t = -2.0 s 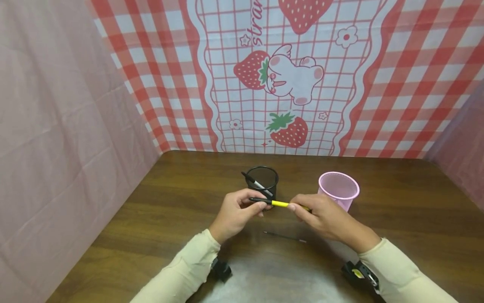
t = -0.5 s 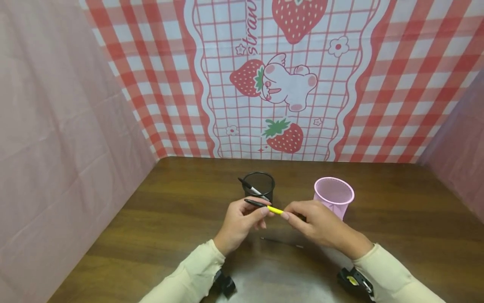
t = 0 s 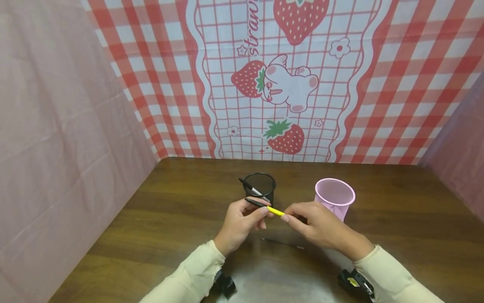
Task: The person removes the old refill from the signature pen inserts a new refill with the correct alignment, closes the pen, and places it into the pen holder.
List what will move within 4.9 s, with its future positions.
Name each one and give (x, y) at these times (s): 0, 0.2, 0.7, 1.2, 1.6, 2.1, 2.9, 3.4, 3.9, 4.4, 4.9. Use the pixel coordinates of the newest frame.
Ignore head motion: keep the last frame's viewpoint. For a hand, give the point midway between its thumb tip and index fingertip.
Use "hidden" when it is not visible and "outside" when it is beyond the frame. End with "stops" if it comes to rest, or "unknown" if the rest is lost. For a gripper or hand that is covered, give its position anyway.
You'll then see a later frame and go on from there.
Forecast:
yellow and black pen: (275, 210) (275, 211) (274, 211) (273, 211) (272, 210) (271, 209) (269, 206) (266, 204) (263, 202) (258, 198) (255, 194)
left hand: (274, 206) (273, 206) (277, 209) (277, 209) (274, 208) (274, 207) (270, 203) (268, 200) (264, 198) (260, 193) (256, 190)

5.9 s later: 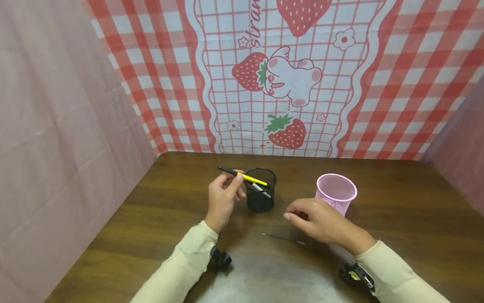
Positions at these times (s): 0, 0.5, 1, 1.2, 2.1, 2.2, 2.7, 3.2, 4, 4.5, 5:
yellow and black pen: (247, 178) (252, 178) (255, 179) (255, 180) (258, 181) (257, 181) (258, 184) (258, 186) (259, 190) stops
left hand: (248, 174) (252, 174) (256, 174) (257, 174) (260, 178) stops

